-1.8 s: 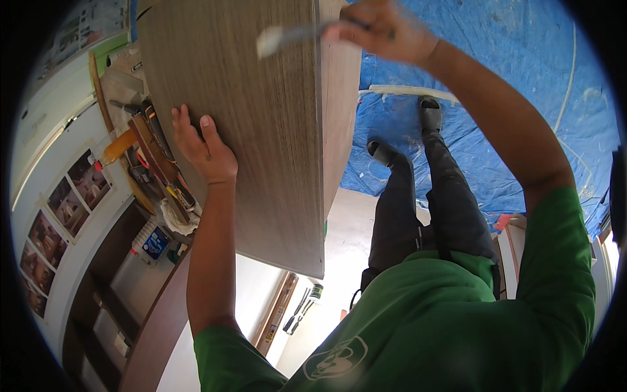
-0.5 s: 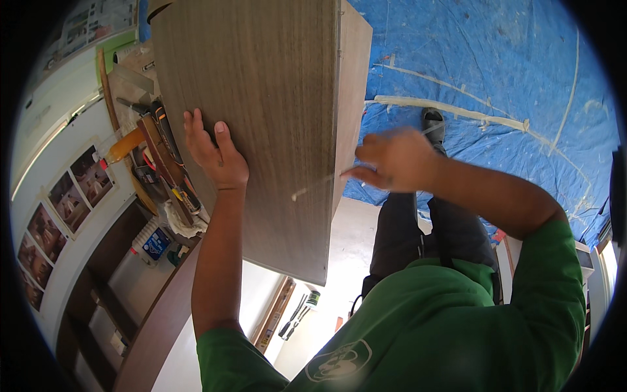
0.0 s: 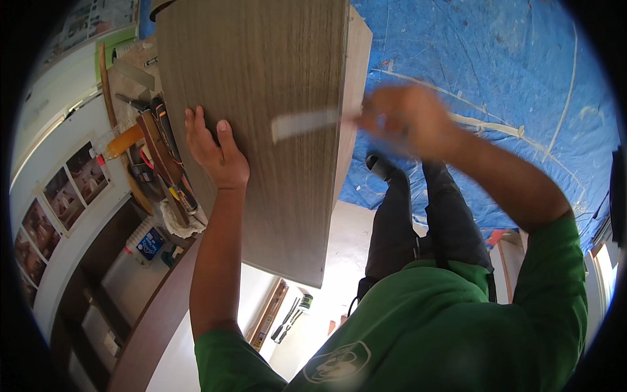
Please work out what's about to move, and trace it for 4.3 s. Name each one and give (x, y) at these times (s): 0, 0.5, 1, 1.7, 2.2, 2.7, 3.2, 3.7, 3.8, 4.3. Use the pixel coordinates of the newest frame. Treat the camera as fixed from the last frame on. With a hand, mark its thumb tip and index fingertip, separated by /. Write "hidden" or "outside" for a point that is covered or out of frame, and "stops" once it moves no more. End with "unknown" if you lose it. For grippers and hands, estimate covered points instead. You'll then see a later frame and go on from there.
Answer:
flat metal file: (328, 119) (343, 1) (334, 172) (333, 120) (328, 92) (324, 66) (336, 98) outside (328, 84) outside
right hand: (352, 124)/(372, 118) (363, 16)/(386, 23) (343, 174)/(363, 151) (351, 114)/(365, 94) outside (341, 64)/(367, 55) (350, 88)/(378, 77) outside/(376, 10) (351, 77)/(376, 73) outside

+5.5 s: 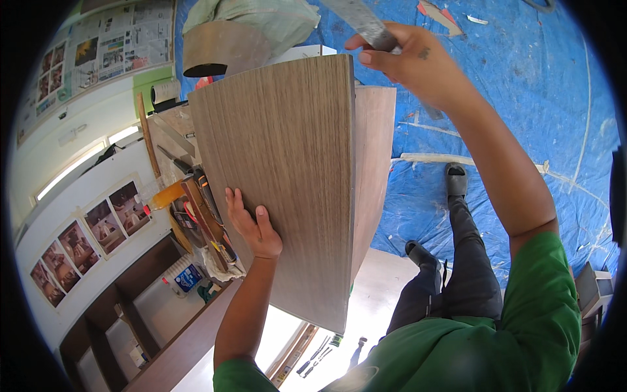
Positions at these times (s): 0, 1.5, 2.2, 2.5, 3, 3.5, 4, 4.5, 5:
flat metal file: (377, 35) (374, 208) (357, 237) (353, 118) (360, 137) (359, 208) (358, 67) (353, 238) (343, 32)
right hand: (362, 57)/(357, 51) (384, 193)/(344, 182) (369, 240)/(382, 232) (366, 133)/(391, 134) (377, 137)/(403, 137) (370, 212)/(385, 201) (357, 92)/(378, 91) (361, 242)/(379, 220) (352, 64)/(359, 66)

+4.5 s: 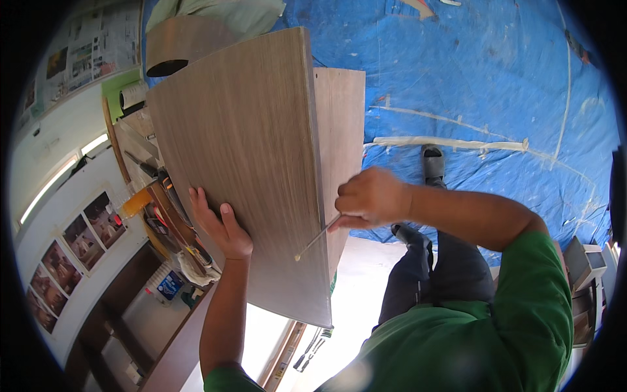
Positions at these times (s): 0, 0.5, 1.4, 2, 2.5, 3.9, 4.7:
flat metal file: (326, 229) (300, 10) (322, 43) (308, 78) (320, 48) (350, 205) (338, 168)
left hand: (222, 207)/(199, 191) (221, 207)/(197, 192) (221, 208)/(198, 193) (222, 208)/(199, 192) (222, 203)/(199, 189) (226, 191)/(206, 172) (221, 189)/(203, 170)
right hand: (335, 233)/(353, 208) (310, 42)/(319, 45) (328, 60)/(335, 61) (328, 96)/(329, 89) (333, 81)/(343, 81) (321, 220)/(345, 216) (351, 187)/(346, 183)

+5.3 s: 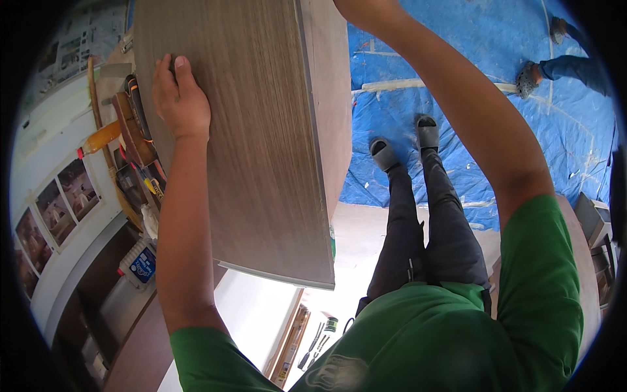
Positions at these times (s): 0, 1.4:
right hand: outside (348, 98)/(337, 87)

